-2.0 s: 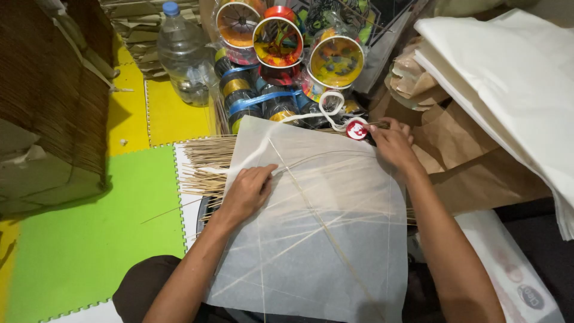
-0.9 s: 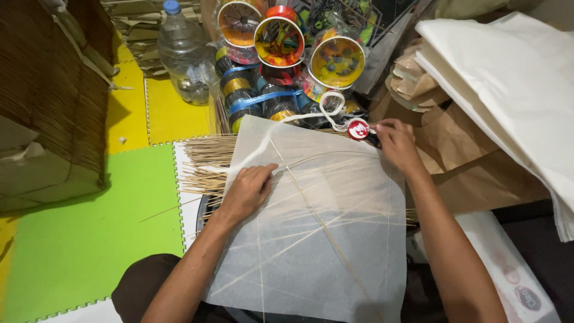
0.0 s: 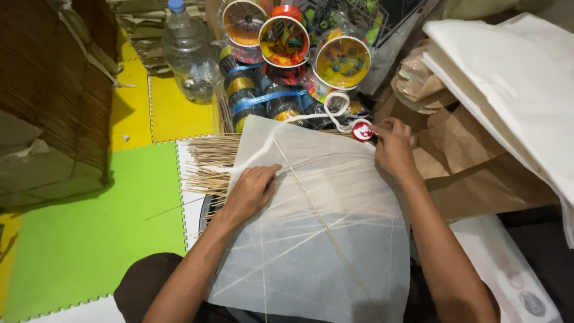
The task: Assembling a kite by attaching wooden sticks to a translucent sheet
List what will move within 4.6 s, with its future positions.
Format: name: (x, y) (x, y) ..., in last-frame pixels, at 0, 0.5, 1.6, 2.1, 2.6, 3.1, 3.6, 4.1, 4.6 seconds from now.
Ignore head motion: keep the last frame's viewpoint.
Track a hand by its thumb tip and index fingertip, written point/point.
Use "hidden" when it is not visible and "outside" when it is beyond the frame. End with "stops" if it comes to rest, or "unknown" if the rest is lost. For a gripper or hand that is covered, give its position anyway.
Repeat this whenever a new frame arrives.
right hand: (379, 143)/(368, 131) (373, 138)/(358, 125) (348, 170)/(341, 159) (331, 225)/(324, 217) (330, 233)/(324, 225) (336, 235)/(325, 225) (336, 236)/(326, 229) (358, 185)/(355, 172) (363, 142)/(360, 130)

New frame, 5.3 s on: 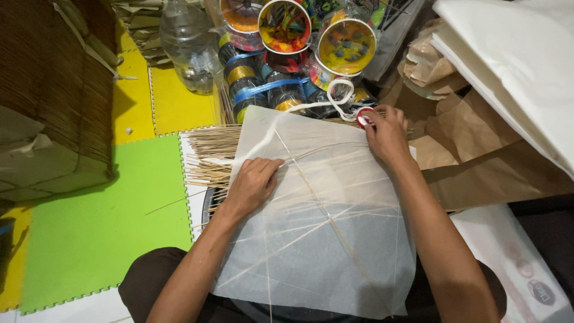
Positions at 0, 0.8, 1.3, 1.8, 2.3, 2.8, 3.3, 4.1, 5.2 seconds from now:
right hand: (367, 129)/(363, 116) (345, 216)/(339, 206) (335, 231)/(330, 222) (337, 230)/(332, 224) (365, 175)/(362, 169) (365, 131)/(364, 120) (366, 130)/(366, 120) (347, 204)/(344, 191) (337, 233)/(335, 225)

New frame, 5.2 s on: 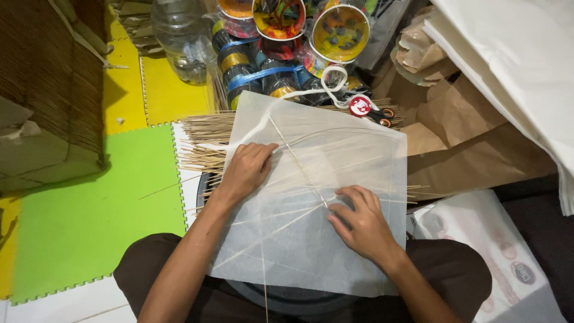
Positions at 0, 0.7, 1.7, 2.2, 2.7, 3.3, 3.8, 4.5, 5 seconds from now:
left hand: (268, 159)/(277, 147) (270, 159)/(277, 147) (269, 158)/(277, 146) (267, 155)/(274, 137) (267, 156)/(274, 138) (265, 155)/(272, 137) stops
right hand: (331, 216)/(329, 209) (327, 219)/(330, 213) (330, 216)/(326, 201) (328, 199)/(332, 179) (319, 191)/(321, 174) (323, 202)/(323, 182) (334, 209)/(335, 189) (388, 198)/(360, 186) (328, 232)/(336, 193)

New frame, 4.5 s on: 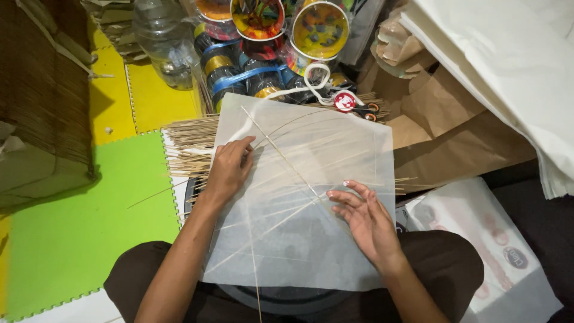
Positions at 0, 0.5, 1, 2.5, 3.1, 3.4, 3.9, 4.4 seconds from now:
right hand: (374, 193)/(347, 182) (317, 230)/(324, 190) (317, 237)/(320, 197) (321, 227)/(319, 195) (323, 225)/(322, 198) (320, 225)/(321, 202) (318, 220)/(319, 198) (320, 218)/(317, 195)

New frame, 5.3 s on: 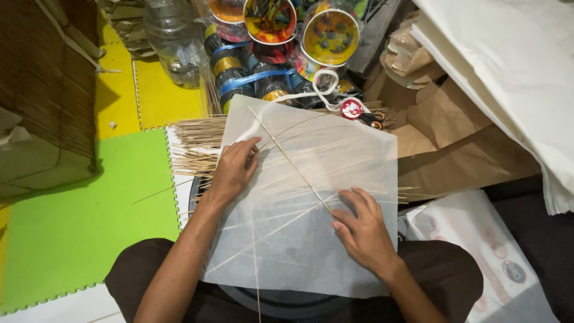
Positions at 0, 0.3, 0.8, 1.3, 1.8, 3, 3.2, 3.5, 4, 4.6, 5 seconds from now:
right hand: (334, 222)/(332, 214) (393, 189)/(345, 187) (330, 226)/(329, 201) (329, 223)/(325, 201) (328, 226)/(325, 207) (344, 210)/(342, 189) (347, 210)/(344, 189) (351, 210)/(348, 191) (339, 231)/(338, 206) (343, 233)/(335, 211) (351, 222)/(350, 206)

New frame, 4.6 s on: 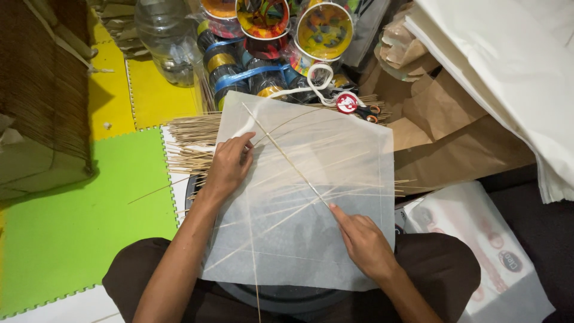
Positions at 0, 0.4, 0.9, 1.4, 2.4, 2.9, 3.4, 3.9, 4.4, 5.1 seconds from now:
right hand: (341, 228)/(332, 206) (349, 217)/(347, 201) (339, 226)/(337, 207) (339, 225)/(332, 213) (350, 206)/(352, 203) (367, 96)/(366, 102) (356, 96)/(350, 100) (352, 96)/(348, 104) (374, 83)/(353, 92) (362, 90)/(352, 100)

